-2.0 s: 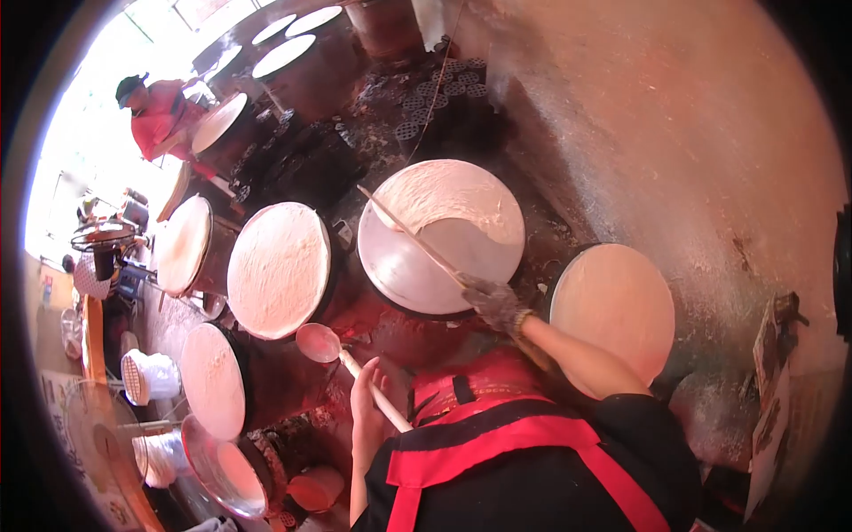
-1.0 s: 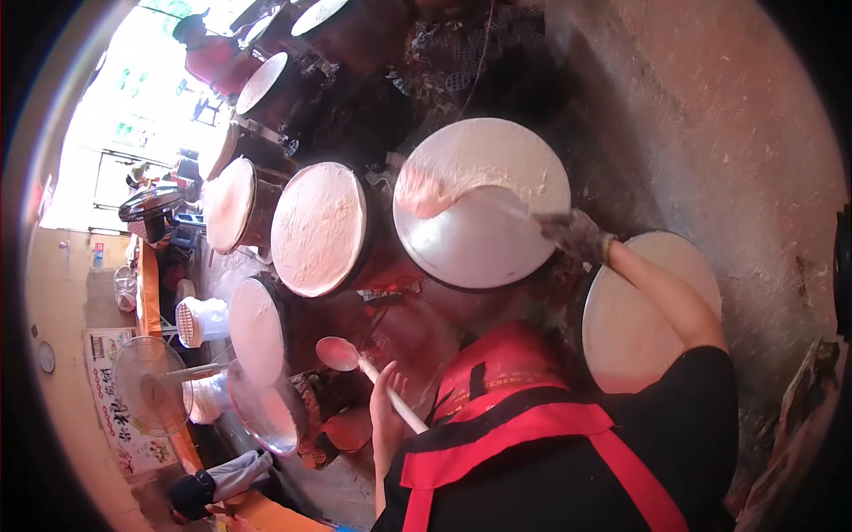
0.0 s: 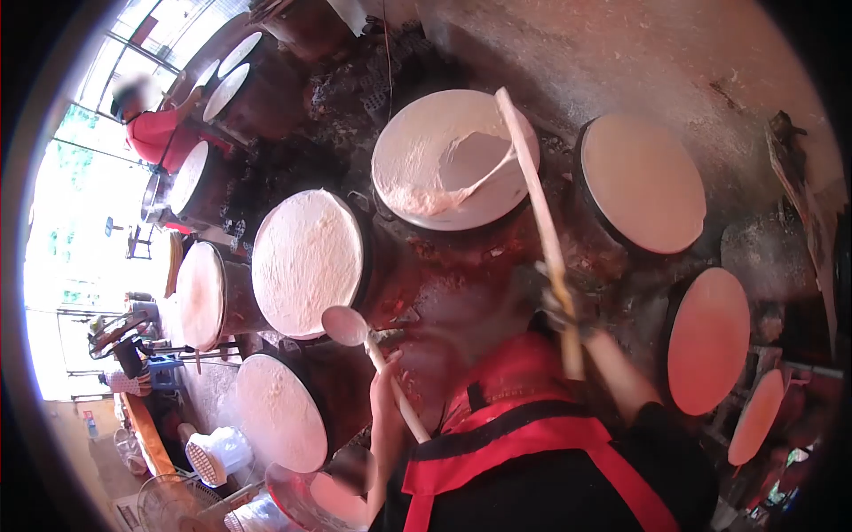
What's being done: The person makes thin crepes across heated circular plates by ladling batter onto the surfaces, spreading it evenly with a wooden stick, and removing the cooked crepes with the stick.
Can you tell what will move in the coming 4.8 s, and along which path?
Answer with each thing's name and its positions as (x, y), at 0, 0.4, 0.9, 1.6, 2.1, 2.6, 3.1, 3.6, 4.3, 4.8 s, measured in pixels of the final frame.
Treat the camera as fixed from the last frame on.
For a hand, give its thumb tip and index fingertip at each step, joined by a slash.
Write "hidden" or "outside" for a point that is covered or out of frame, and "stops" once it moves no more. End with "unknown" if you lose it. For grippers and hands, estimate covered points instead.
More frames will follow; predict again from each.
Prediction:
flat wooden stick: (547, 233) (376, 219) (482, 250) (510, 242) (545, 159) (489, 196) (491, 219) (532, 250) (545, 196) (403, 296)
wooden-handled metal ladle: (374, 355) (359, 430) (369, 417) (416, 358) (436, 343) (423, 347) (433, 346) (429, 285) (408, 258) (386, 418)
left hand: (394, 361)/(400, 354) (372, 432)/(374, 424) (384, 416)/(390, 408) (433, 363)/(438, 351) (452, 343)/(457, 333) (444, 349)/(447, 345) (445, 352)/(446, 353) (439, 284)/(439, 297) (413, 245)/(420, 246) (387, 411)/(390, 415)
right hand: (570, 278)/(541, 269) (375, 227)/(374, 232) (482, 257)/(478, 258) (534, 260)/(523, 254) (550, 165)/(541, 165) (489, 210)/(492, 193) (494, 234)/(493, 217) (562, 280)/(555, 257) (548, 221)/(539, 210) (440, 331)/(435, 298)

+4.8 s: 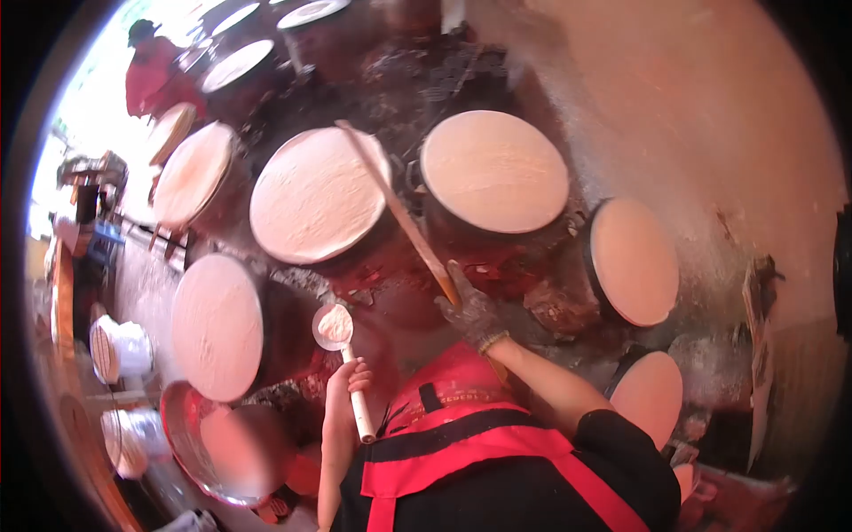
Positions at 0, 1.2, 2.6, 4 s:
flat wooden stick: (426, 253) (177, 104) (164, 390) (205, 433)
wooden-handled metal ladle: (350, 364) (190, 404) (225, 485) (222, 471)
thin round crepe: (319, 194) (212, 134) (193, 174) (193, 174)
left hand: (354, 358)/(355, 363) (190, 405)/(191, 395) (222, 481)/(225, 482) (218, 470)/(217, 469)
right hand: (445, 298)/(452, 267) (168, 127)/(174, 117) (157, 384)/(167, 380) (205, 436)/(212, 430)

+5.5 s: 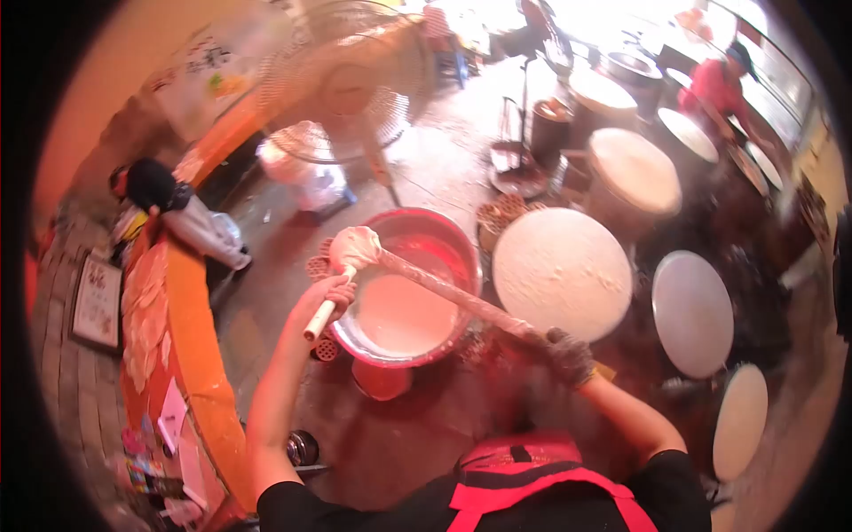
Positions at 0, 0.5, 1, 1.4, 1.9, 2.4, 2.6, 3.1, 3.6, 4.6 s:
flat wooden stick: (486, 311) (689, 347) (727, 387) (720, 377) (706, 374) (706, 316) (706, 363) (705, 331) (709, 343) (717, 348)
wooden-handled metal ladle: (342, 281) (634, 266) (732, 340) (761, 301) (677, 321) (620, 339) (617, 339) (616, 352) (634, 380) (635, 399)
left hand: (345, 276)/(351, 282) (639, 273)/(634, 274) (732, 346)/(733, 336) (763, 308)/(761, 300) (680, 334)/(673, 335) (627, 352)/(620, 357) (625, 352)/(623, 354) (626, 362)/(622, 369) (646, 386)/(641, 377) (647, 404)/(637, 393)
right hand: (549, 349)/(530, 331) (683, 411)/(696, 389) (715, 410)/(725, 397) (712, 386)/(719, 379) (699, 381)/(701, 376) (705, 319)/(705, 315) (700, 366)/(703, 365) (706, 336)/(704, 330) (710, 352)/(707, 343) (730, 370)/(723, 363)

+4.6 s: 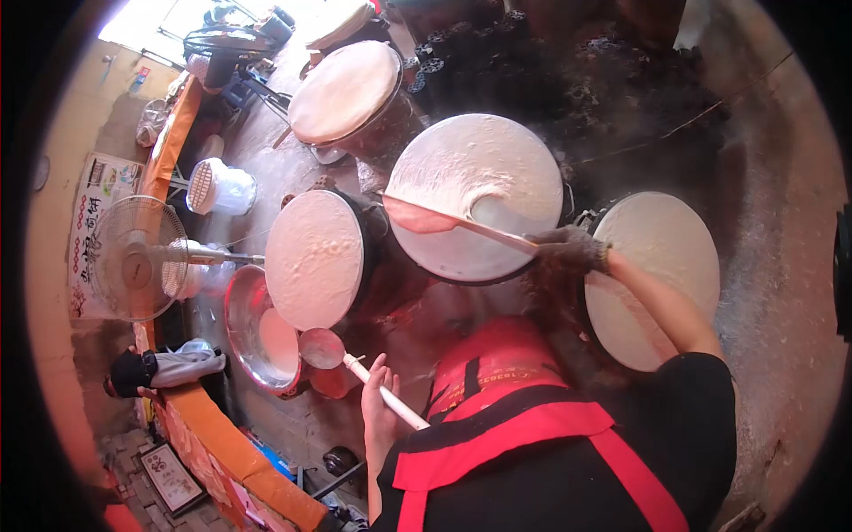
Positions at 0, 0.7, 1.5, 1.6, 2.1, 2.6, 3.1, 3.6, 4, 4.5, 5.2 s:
flat wooden stick: (495, 234) (529, 299) (388, 256) (393, 270) (403, 279) (429, 310) (512, 290) (519, 285) (521, 312) (520, 344) (529, 430)
wooden-handled metal ladle: (361, 371) (364, 327) (267, 374) (267, 373) (305, 367) (348, 368) (396, 367) (398, 353) (407, 298) (386, 311) (408, 387)
left hand: (382, 369)/(378, 356) (380, 332)/(382, 339) (270, 375)/(274, 372) (269, 374)/(274, 372) (304, 370)/(314, 370) unknown
right hand: (541, 252)/(531, 241) (518, 297)/(521, 278) (384, 266)/(386, 259) (388, 281)/(391, 274) (406, 290)/(410, 280) (432, 324)/(436, 301) (500, 275)/(505, 255) (510, 294)/(521, 277) (517, 337)/(526, 319) (523, 317)/(518, 300) (508, 448)/(517, 447)

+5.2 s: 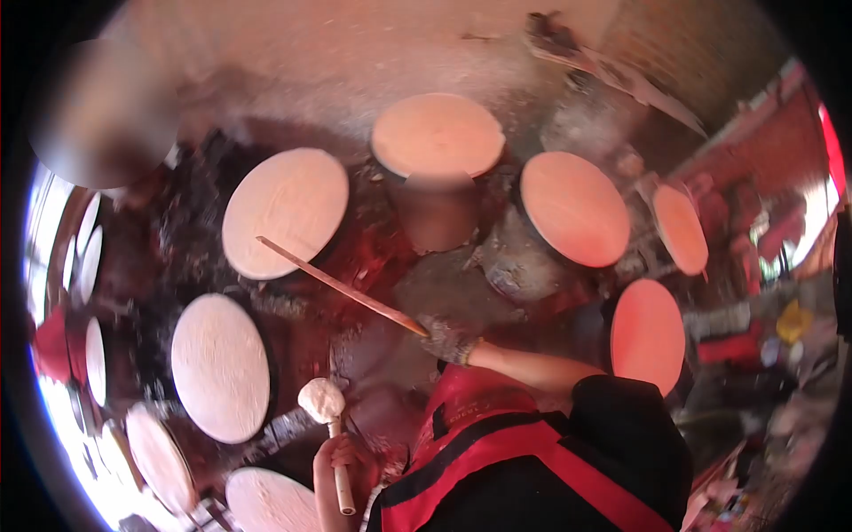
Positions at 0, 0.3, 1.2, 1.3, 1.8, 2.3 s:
flat wooden stick: (393, 315) (479, 230) (526, 64) (610, 51) (739, 239) (701, 281)
wooden-handled metal ladle: (335, 439) (369, 314) (362, 152) (369, 141) (457, 116) (493, 108)
thin round crepe: (437, 136) (437, 136) (483, 80) (548, 63) (708, 186) (685, 231)
left hand: (337, 436)/(338, 439) (368, 315)/(377, 312) (362, 155)/(369, 154) (369, 141)/(377, 141) (466, 122)/(464, 120) (503, 122)/(498, 120)
right hand: (418, 333)/(421, 323) (493, 258)/(500, 255) (520, 50)/(525, 61) (597, 43)/(599, 52) (736, 231)/(733, 230) (703, 269)/(698, 277)

